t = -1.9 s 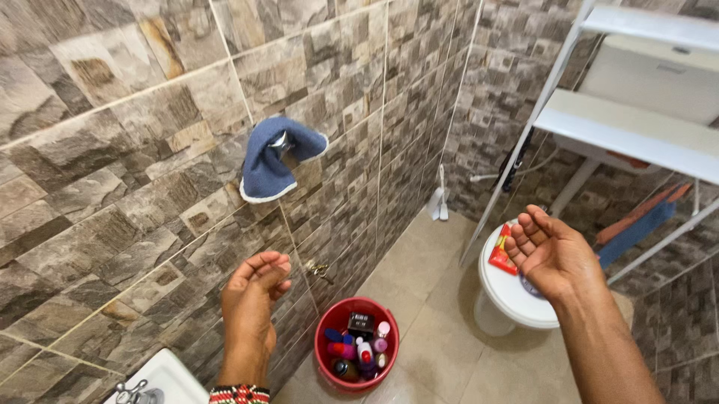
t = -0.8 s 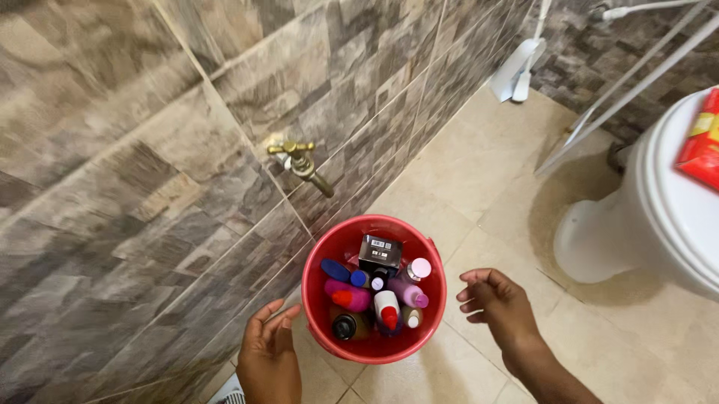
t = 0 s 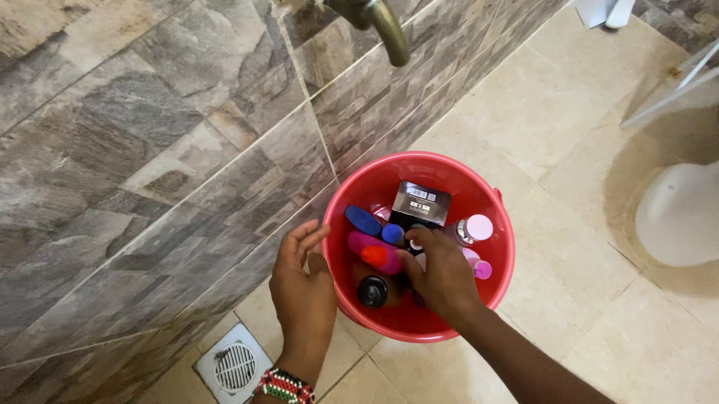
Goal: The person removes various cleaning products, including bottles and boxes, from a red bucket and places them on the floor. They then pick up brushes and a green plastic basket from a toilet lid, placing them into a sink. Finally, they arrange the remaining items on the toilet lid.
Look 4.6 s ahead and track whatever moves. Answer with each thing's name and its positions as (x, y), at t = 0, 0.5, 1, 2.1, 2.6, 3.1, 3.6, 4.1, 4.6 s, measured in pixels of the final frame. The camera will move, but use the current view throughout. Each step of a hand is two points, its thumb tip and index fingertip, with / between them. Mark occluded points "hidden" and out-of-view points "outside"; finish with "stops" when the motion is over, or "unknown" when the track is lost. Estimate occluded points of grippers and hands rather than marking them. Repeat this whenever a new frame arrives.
red plastic bucket: (419, 247) (419, 243) (456, 256) (671, 340) (664, 337) (657, 334) (649, 330) (673, 333) (673, 333)
magenta cleaner bottle with orange cap: (375, 252) (375, 252) (375, 252) (375, 252) (573, 305) (610, 302) (676, 323) outside outside
left hand: (316, 254)/(315, 225) (348, 270)/(328, 242) (400, 286)/(390, 249) (652, 361)/(622, 347) (620, 348)/(610, 341) (605, 339)/(587, 334) (592, 337)/(576, 330) (647, 346)/(663, 283) outside
right hand: (400, 256)/(409, 234) (467, 217)/(486, 185) (544, 285)/(550, 270) (679, 361)/(683, 302) (632, 343)/(641, 312) (673, 345)/(682, 310) outside outside outside

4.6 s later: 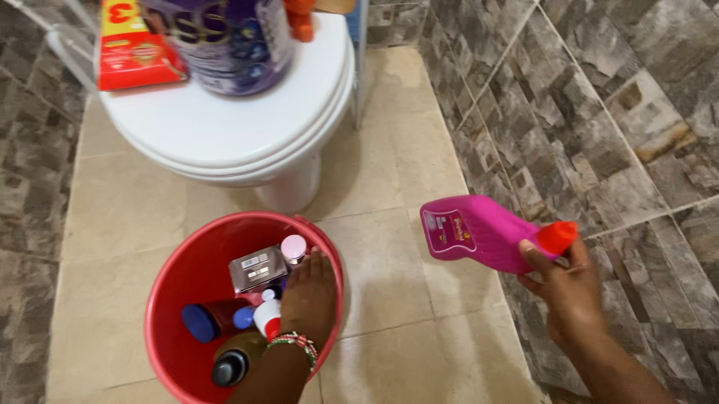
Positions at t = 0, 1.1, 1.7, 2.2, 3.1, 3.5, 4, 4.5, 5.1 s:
magenta cleaner bottle with orange cap: (485, 232) (469, 240) (480, 215) (476, 232) stops
left hand: (326, 290)/(324, 250) (332, 281)/(324, 239) (332, 280)/(323, 239) (308, 299)/(297, 247) outside/(111, 363) (185, 402)/(178, 345) (307, 356)/(305, 295) (343, 283)/(316, 239) (337, 269)/(310, 237)
right hand: (526, 246)/(538, 232) (504, 225)/(505, 231) (508, 201)/(530, 189) (369, 261)/(371, 225) (250, 344)/(262, 307) (289, 338)/(297, 304) (510, 277)/(527, 236) (527, 274)/(530, 237) (502, 295)/(509, 261)

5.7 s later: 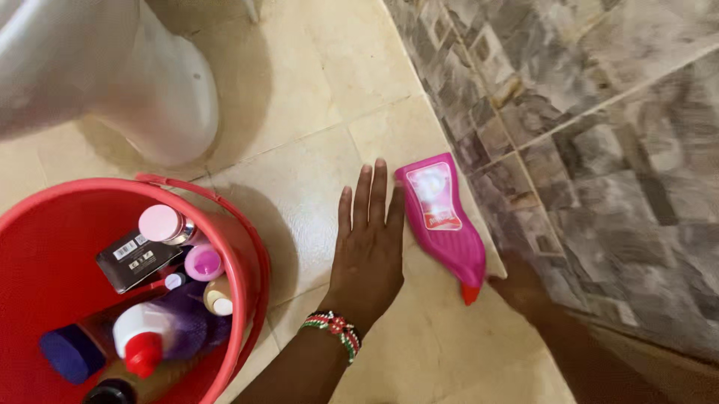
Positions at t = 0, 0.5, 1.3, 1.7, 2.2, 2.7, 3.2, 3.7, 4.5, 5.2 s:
magenta cleaner bottle with orange cap: (443, 220) (422, 224) (438, 112) (413, 90) (412, 117) (417, 127) (426, 123) stops
purple Hurricane bottle with red cap: (169, 328) (169, 328) (169, 328) (169, 328) (169, 328) (169, 328) (169, 328) (169, 328) (125, 346) (105, 397)
left hand: (382, 240)/(395, 181) (355, 232)/(352, 184) (295, 252)/(264, 201) (300, 255)/(273, 210) (301, 262)/(276, 214) (297, 263)/(272, 218) (299, 258)/(277, 216) (36, 316)/(22, 254) outside outside
right hand: (484, 277)/(503, 249) (454, 283)/(466, 282) (492, 165)/(509, 140) (450, 106)/(464, 84) (440, 100)/(460, 85) (441, 105)/(472, 90) (445, 117)/(499, 59) (260, 220)/(277, 134) (117, 388)/(85, 329) outside/(167, 293)

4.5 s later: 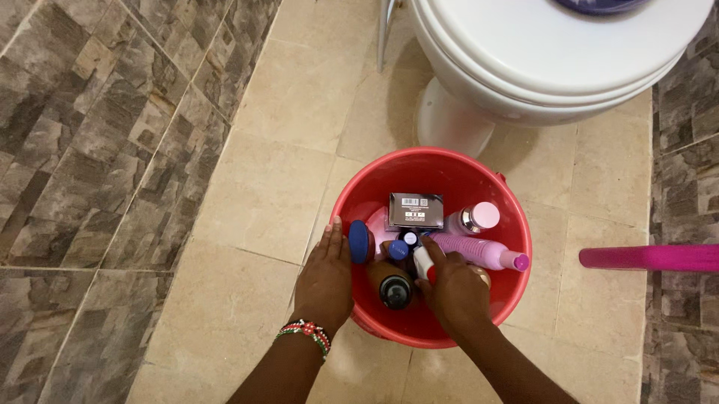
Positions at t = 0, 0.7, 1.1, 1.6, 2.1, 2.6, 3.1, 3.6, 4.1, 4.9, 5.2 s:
purple Hurricane bottle with red cap: (426, 263) (557, 300) (702, 381) (693, 323) (671, 300) stops
left hand: (339, 274)/(341, 232) (362, 284)/(359, 239) (564, 276)/(562, 222) (538, 280)/(538, 203) (532, 246)/(529, 206) (516, 244)/(518, 204) (520, 253)/(527, 205) (532, 264)/(532, 207) (398, 258)/(391, 197) (341, 281)/(347, 228) (343, 277)/(345, 227)
right hand: (420, 285)/(427, 238) (633, 325)/(654, 275) outside outside outside outside outside outside (576, 254)/(583, 220) (380, 313)/(379, 259) (382, 315)/(383, 260)

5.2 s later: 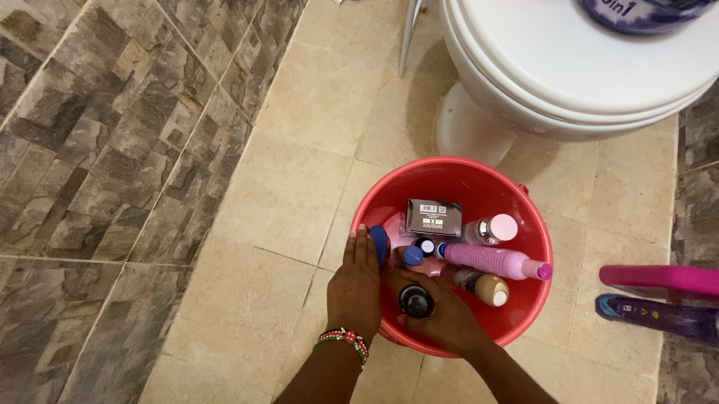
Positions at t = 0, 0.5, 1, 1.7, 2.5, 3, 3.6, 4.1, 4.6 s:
gold Downy bottle with black cap: (411, 295) (507, 286) outside (676, 375) (644, 357) (646, 353) (653, 355) stops
left hand: (362, 284)/(365, 235) (367, 289)/(372, 252) (540, 308)/(557, 274) (567, 317)/(579, 227) (569, 315)/(582, 227) (567, 315)/(582, 228) (562, 306)/(573, 229) (398, 338)/(378, 239) (413, 345)/(375, 250)
right hand: (399, 324)/(402, 269) (623, 260)/(576, 238) outside outside outside outside (675, 322)/outside (522, 302)/(539, 265) (429, 322)/(428, 284)

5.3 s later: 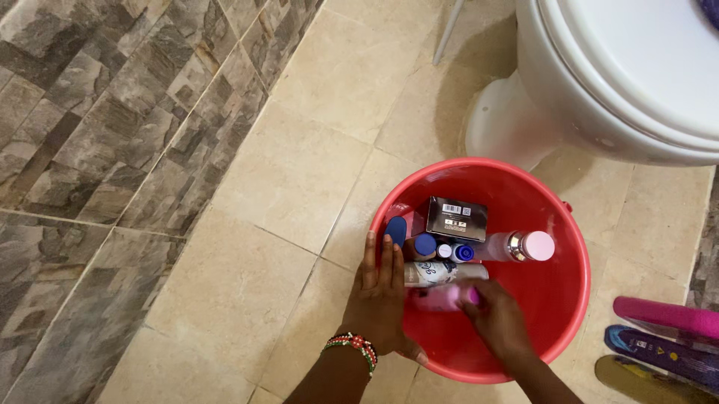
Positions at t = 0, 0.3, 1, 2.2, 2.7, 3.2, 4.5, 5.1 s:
air freshener can with cream cap: (440, 274) (440, 274) (449, 276) outside outside outside outside outside
slim light pink spray bottle: (447, 297) (424, 315) hidden (442, 320) stops
left hand: (425, 367)/(391, 247) (427, 369)/(393, 246) (417, 358)/(389, 246) (455, 343)/(479, 273) (583, 388)/(573, 306) outside/(580, 307) outside/(574, 312) (444, 370)/(420, 251)
right hand: (459, 300)/(461, 284) (442, 311)/(438, 301) (387, 290)/(388, 259) outside outside outside (717, 382)/outside (576, 327)/(618, 279)

